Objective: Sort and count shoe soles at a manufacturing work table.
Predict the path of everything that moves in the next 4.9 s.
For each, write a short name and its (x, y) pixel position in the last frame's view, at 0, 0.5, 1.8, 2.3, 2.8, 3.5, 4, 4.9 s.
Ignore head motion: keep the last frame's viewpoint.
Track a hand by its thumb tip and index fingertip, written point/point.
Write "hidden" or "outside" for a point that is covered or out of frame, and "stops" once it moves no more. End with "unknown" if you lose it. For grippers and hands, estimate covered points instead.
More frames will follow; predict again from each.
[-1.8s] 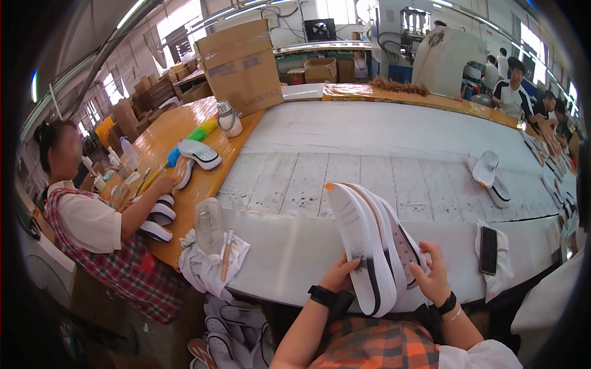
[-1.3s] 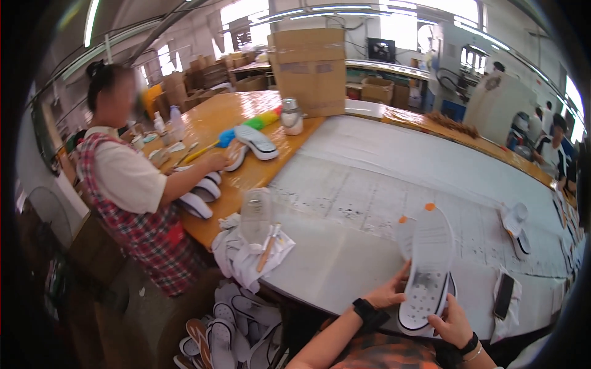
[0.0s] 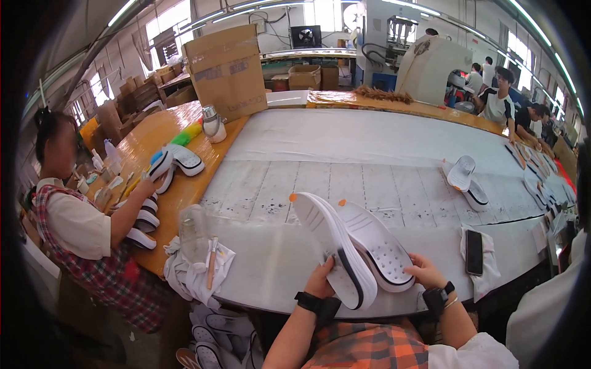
white shoe sole with black stripe: (332, 249) (344, 248) (347, 255) (257, 293) hidden hidden hidden hidden
white shoe sole with black stripe: (379, 247) (368, 240) (343, 246) (247, 281) hidden hidden hidden hidden
white shoe sole with black stripe: (461, 173) (461, 173) (461, 173) (461, 173) (461, 173) (418, 167) (304, 228) (311, 219)
white shoe sole with black stripe: (474, 194) (474, 194) (474, 194) (474, 194) (474, 194) (474, 194) (420, 181) (387, 190)
left hand: (330, 260)/(340, 253) (340, 272)/(334, 241) (333, 255)/(358, 247) (323, 238)/(338, 234) (298, 250)/(306, 245) (282, 247)/(292, 243) (259, 245)/(296, 245) (280, 263)/(293, 260)
right hand: (405, 269)/(404, 258) (395, 271)/(386, 255) (383, 284)/(389, 249) (349, 280)/(319, 279) (383, 238)/(376, 234) (418, 183)/(416, 185) (449, 191)/(448, 193) (488, 211)/(477, 212)

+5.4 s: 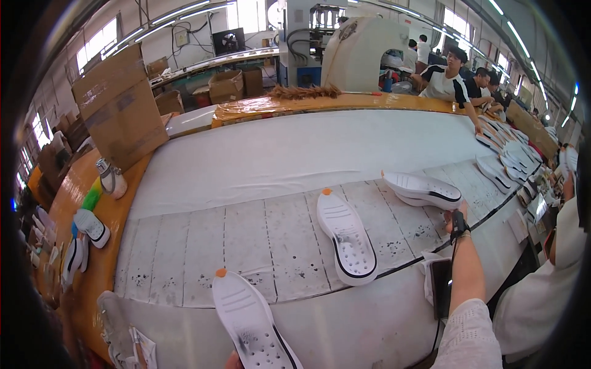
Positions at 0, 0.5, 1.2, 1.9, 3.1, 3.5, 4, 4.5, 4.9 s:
white shoe sole with black stripe: (249, 325) (254, 321) (266, 346) outside (254, 368) outside (234, 351) outside outside
white shoe sole with black stripe: (347, 237) (347, 237) (347, 237) (347, 237) (347, 237) (347, 237) (331, 227) (326, 285) (336, 310)
white shoe sole with black stripe: (423, 187) (423, 187) (406, 186) outside (243, 368) (251, 368) (230, 353) outside outside
white shoe sole with black stripe: (421, 198) (421, 198) (416, 209) (320, 368) outside (324, 306) (264, 352) outside outside
left hand: (236, 356)/(250, 349) (239, 358)/(255, 352) (243, 347)/(263, 335) (282, 361)/(269, 329) (266, 345)/(272, 328) (265, 347)/(271, 329) (266, 346)/(266, 320) (280, 360)/(269, 322) (285, 364)/(282, 327)
right hand: (464, 198)/(453, 201) (468, 202)/(452, 203) (434, 215)/(428, 216) (365, 346)/(344, 353) (312, 321)/(302, 301) (373, 283)/(365, 250) (348, 250)/(349, 239) (361, 309)/(342, 304) (378, 323)/(353, 314)

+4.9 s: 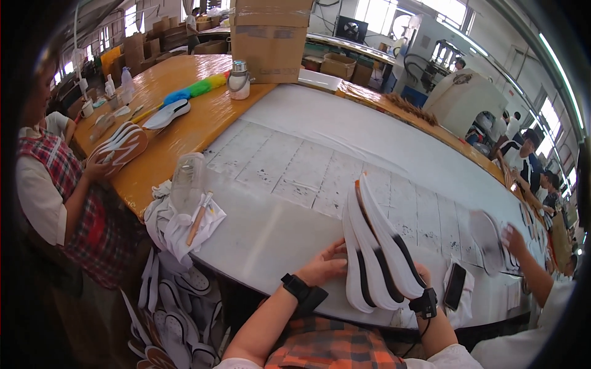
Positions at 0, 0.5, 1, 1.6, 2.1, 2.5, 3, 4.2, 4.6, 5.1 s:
white shoe sole with black stripe: (355, 258) (300, 245) (321, 252) (293, 249) (300, 246) (322, 232) (331, 236) hidden hidden hidden
white shoe sole with black stripe: (394, 238) (356, 242) (378, 250) (384, 253) (377, 225) (140, 298) hidden hidden hidden hidden
white shoe sole with black stripe: (366, 254) (322, 252) (339, 257) (317, 256) (312, 243) (323, 224) (337, 230) hidden hidden hidden
white shoe sole with black stripe: (379, 247) (341, 249) (358, 255) (385, 262) (383, 233) (164, 306) hidden hidden hidden hidden
left hand: (343, 262)/(348, 238) (280, 236)/(320, 233) (306, 248)/(324, 254) (319, 250)/(337, 250) (303, 245)/(317, 232) (328, 246)/(306, 230) (339, 246)/(320, 226) (299, 233)/(305, 231) (294, 229)/(301, 227) (291, 230)/(299, 228)
right hand: (412, 266)/(395, 255) (401, 269)/(387, 248) (381, 305)/(391, 261) (402, 292)/(389, 259) (405, 260)/(389, 252) (332, 312)/(318, 293) (379, 260)/(373, 254) (349, 246)/(350, 243) (345, 242)/(345, 239) (345, 244)/(345, 240)

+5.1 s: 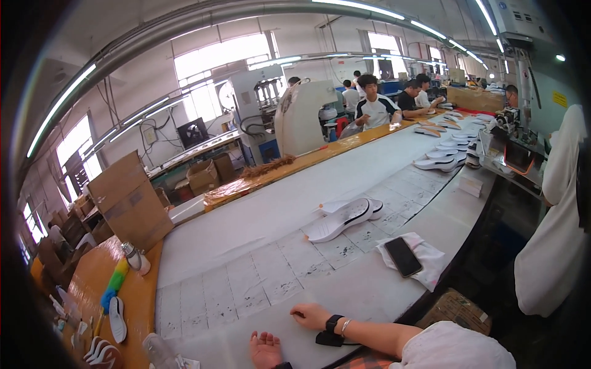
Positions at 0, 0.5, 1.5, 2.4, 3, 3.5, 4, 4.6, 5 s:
white shoe sole with black stripe: (340, 220) (340, 220) (333, 231) (301, 319) (285, 326) (293, 332) (288, 333) (294, 312) (301, 313)
white shoe sole with black stripe: (345, 207) (345, 207) (345, 207) (322, 300) (305, 311) (306, 309) (303, 313) (308, 293) (315, 294)
left hand: (252, 339)/(256, 333) (256, 339)/(258, 332) (260, 343)/(263, 334) (293, 334)/(297, 322) (290, 334)/(280, 318) (300, 344)/(296, 327) (274, 337)/(286, 327) (283, 336)/(262, 318) (284, 338)/(264, 317)
right hand: (295, 316)/(293, 313) (311, 295)/(307, 294) (365, 217)/(373, 218) (359, 319)/(359, 293) (331, 347)/(319, 314) (342, 349)/(320, 317) (317, 329)/(305, 314) (330, 310)/(317, 310) (328, 312)/(316, 319)

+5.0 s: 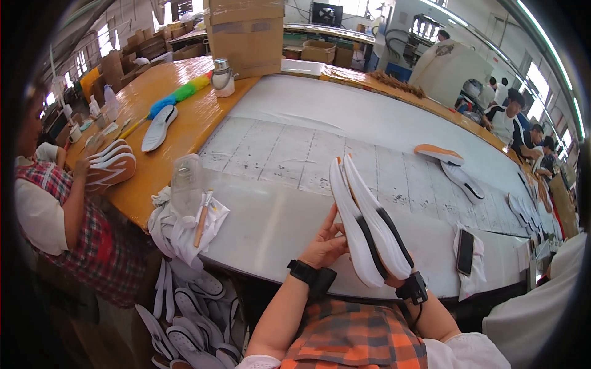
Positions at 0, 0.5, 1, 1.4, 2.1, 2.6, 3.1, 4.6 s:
white shoe sole with black stripe: (355, 224) (351, 228) (357, 219) (385, 192) (165, 126) stops
white shoe sole with black stripe: (379, 218) (375, 222) (380, 214) (404, 176) (180, 119) stops
left hand: (345, 238)/(337, 204) (341, 238)/(337, 207) (344, 233)/(341, 205) (348, 224)/(352, 213) (336, 224)/(341, 216) (325, 225)/(329, 218) (325, 230)/(327, 228) (324, 229)/(325, 226)
right hand: (391, 243)/(377, 241) (389, 247)/(373, 245) (402, 240)/(383, 237) (398, 200)/(398, 182) (358, 221)/(352, 217) (356, 225)/(354, 223) stops

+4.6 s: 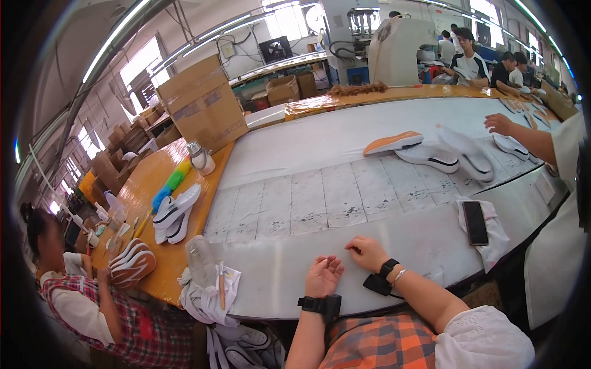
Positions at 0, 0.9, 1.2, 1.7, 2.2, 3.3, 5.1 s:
white shoe sole with orange tread: (393, 143) (393, 143) (393, 143) (381, 131) (374, 213) (388, 233) (344, 237)
white shoe sole with black stripe: (428, 158) (428, 158) (428, 158) (428, 158) (428, 158) (402, 153) (364, 177)
white shoe sole with black stripe: (459, 143) (459, 143) (459, 143) (459, 143) (459, 143) (459, 143) (363, 158)
left hand: (324, 262)/(323, 258) (328, 265)/(328, 260) (334, 266)/(336, 259) (340, 267)/(342, 259) (329, 264)/(346, 260) (337, 264)/(353, 256) (347, 261)/(350, 246)
right hand: (353, 250)/(350, 248) (457, 160)/(457, 162) (418, 146)/(418, 141) (373, 162)/(374, 148) (387, 182)/(383, 187) (414, 177)/(415, 178) (372, 169)/(374, 171)

